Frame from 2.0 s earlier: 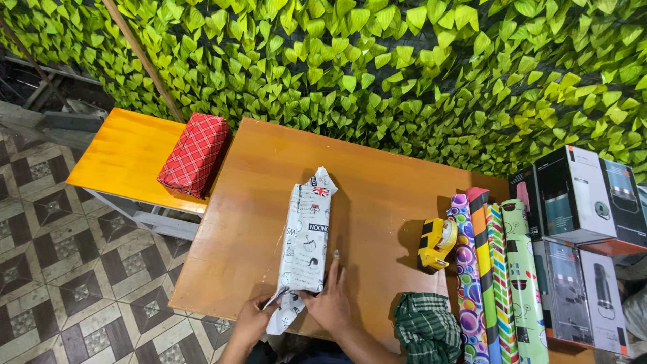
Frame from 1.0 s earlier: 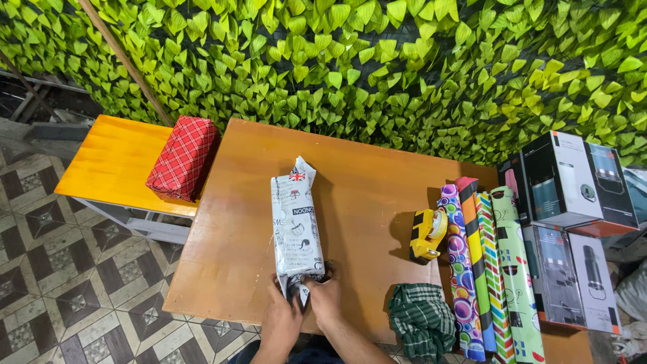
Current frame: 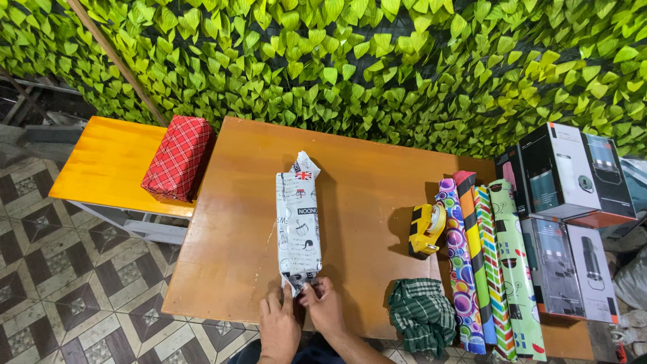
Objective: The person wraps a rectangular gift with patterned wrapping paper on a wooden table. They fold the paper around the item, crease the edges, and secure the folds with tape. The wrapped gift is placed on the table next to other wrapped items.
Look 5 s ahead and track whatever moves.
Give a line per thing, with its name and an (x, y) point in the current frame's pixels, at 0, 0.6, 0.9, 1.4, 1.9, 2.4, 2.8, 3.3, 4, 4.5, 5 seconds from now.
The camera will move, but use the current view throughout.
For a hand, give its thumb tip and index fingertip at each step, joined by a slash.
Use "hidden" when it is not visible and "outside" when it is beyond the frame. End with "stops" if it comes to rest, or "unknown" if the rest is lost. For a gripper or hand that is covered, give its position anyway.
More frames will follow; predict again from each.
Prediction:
box in white London-print wrapping paper: (298, 222) (301, 224) (300, 224) (300, 227) (298, 229) (307, 229) (301, 233) (310, 245) (322, 250) (321, 259) (320, 272)
left hand: (293, 311)/(284, 282) (289, 327)/(292, 301) (294, 323)/(291, 303) (297, 328)/(297, 306) (304, 324)/(302, 313) (316, 281)/(321, 244) (319, 282)/(324, 244) (314, 275)/(302, 236) (306, 287)/(287, 248) (310, 290)/(288, 249) (298, 291)/(295, 264)
right hand: (304, 286)/(308, 285) (302, 287)/(307, 282) (300, 293)/(309, 287) (305, 292)/(312, 284) (306, 293)/(313, 287) (350, 285)/(356, 277) (353, 281)/(356, 274) (356, 262)/(369, 245) (337, 280)/(332, 267) (328, 288)/(325, 273) (335, 302)/(342, 280)

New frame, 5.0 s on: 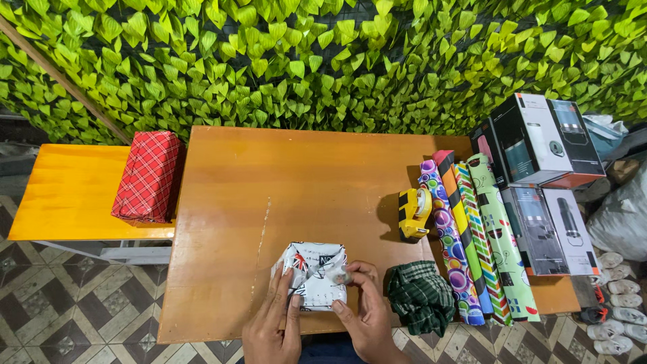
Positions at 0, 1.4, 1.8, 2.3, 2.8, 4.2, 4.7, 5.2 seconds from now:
box in white London-print wrapping paper: (314, 274) (316, 270) (318, 272) (316, 282) (314, 282) (317, 252) (318, 246) (319, 258)
left hand: (294, 297)/(288, 270) (314, 304)/(311, 279) (316, 304)/(315, 281) (314, 315)/(315, 291) (305, 325)/(304, 298) (322, 275)/(273, 230) (317, 260)/(269, 220) (315, 269)/(290, 238)
right hand: (333, 302)/(337, 279) (347, 294)/(353, 293) (342, 293)/(348, 277) (346, 304)/(340, 284) (332, 315)/(335, 296) (346, 257)/(344, 235) (346, 246)/(344, 225) (434, 237)/(434, 237)

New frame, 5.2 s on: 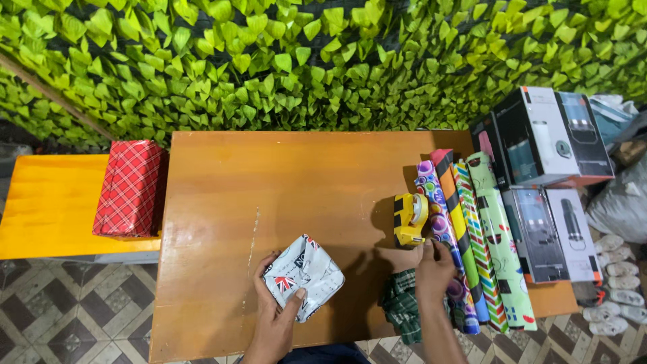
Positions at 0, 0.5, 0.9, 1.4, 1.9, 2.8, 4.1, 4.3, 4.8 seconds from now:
box in white London-print wrapping paper: (303, 277) (307, 279) (307, 279) (308, 278) (308, 278) (310, 279) (319, 279) stops
strip of clear tape: hidden hidden hidden (410, 247) (413, 253) (409, 256) (338, 305) (337, 305) (340, 301)
left hand: (299, 290)/(273, 256) (304, 293)/(276, 259) (304, 294)/(277, 260) (305, 292)/(277, 259) (305, 293)/(276, 260) (307, 293)/(278, 260) (320, 294)/(289, 265) stops
right hand: (427, 241)/(428, 240) (417, 232)/(417, 234) (417, 234)/(415, 235) (420, 247)/(414, 246) (419, 254)/(411, 255) (403, 253)/(398, 259) (340, 311)/(339, 319) (342, 311)/(341, 320) (347, 305)/(342, 314)

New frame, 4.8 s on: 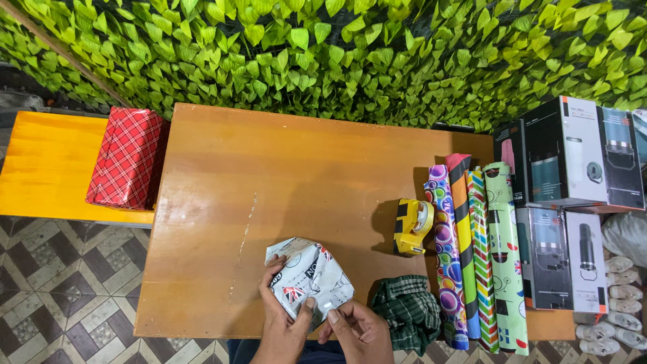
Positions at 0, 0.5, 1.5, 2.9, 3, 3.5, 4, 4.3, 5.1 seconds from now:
box in white London-print wrapping paper: (309, 280) (309, 280) (306, 280) (295, 274) (286, 273) (278, 256) (285, 256) (284, 249) (308, 236)
left hand: (306, 300)/(278, 265) (308, 298)/(279, 266) (315, 296)/(276, 261) (273, 276)/(261, 251) (262, 273)/(261, 252) (228, 257)/(248, 245) (281, 289)/(273, 271) (259, 288)/(264, 271) (277, 298)/(271, 288)
right hand: (333, 311)/(328, 319) (328, 313)/(327, 323) (324, 309)/(324, 319) (315, 296)/(319, 284) (318, 293)/(332, 269) (302, 312)/(330, 257) (316, 269)/(318, 254) (328, 285)/(330, 260) (306, 292)/(324, 276)

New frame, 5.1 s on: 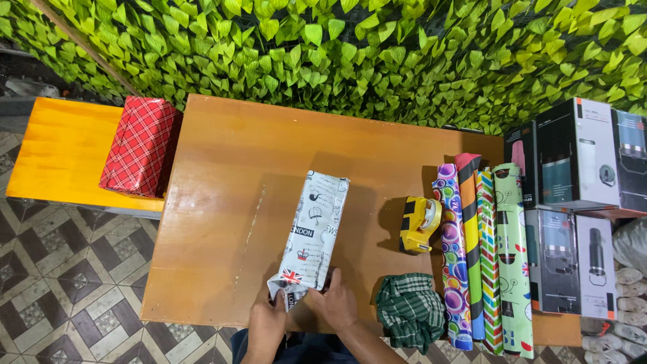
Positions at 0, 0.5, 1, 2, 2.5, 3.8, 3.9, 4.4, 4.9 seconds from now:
box in white London-print wrapping paper: (313, 233) (304, 234) (298, 232) (295, 234) (293, 233) (300, 259) (300, 263) (294, 269) (287, 267)
left hand: (280, 292)/(275, 282) (277, 295)/(267, 280) (291, 299)/(288, 290) (290, 293)/(269, 274) (284, 293)/(277, 277) (273, 256)/(280, 228) (273, 258)/(278, 231) (276, 263)/(278, 234) (263, 260)/(272, 236)
right hand: (309, 287)/(328, 273) (299, 283)/(309, 269) (298, 282)/(324, 264) (310, 307)/(318, 297) (311, 302)/(316, 296) (321, 246)/(325, 216) (323, 245)/(323, 219) (310, 265)/(306, 251) (310, 268)/(301, 260)

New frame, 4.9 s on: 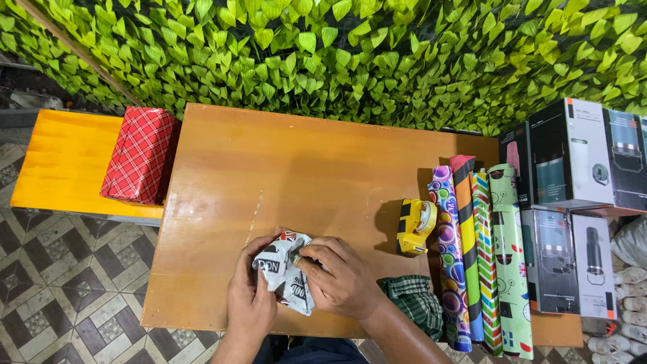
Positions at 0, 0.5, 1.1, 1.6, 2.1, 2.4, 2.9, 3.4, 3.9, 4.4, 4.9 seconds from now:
box in white London-print wrapping paper: (286, 269) (285, 270) (285, 271) (283, 270) (276, 272) (279, 269) (273, 268) stops
left hand: (263, 263)/(271, 238) (259, 269)/(269, 236) (275, 269)/(268, 240) (260, 260)/(263, 240) (261, 271)/(254, 237) (277, 275)/(254, 234) (263, 262)/(253, 241) (247, 265)/(241, 243) (236, 257)/(238, 236) (265, 266)/(263, 255) (263, 256)/(260, 244)
right hand: (308, 270)/(300, 261) (306, 270)/(303, 268) (306, 275)/(297, 270) (319, 267)/(315, 247) (317, 281)/(305, 261) (312, 276)/(303, 252) (308, 280)/(297, 256) (307, 280)/(295, 255) (308, 278)/(295, 255) (307, 279)/(294, 256) (297, 283)/(284, 249)

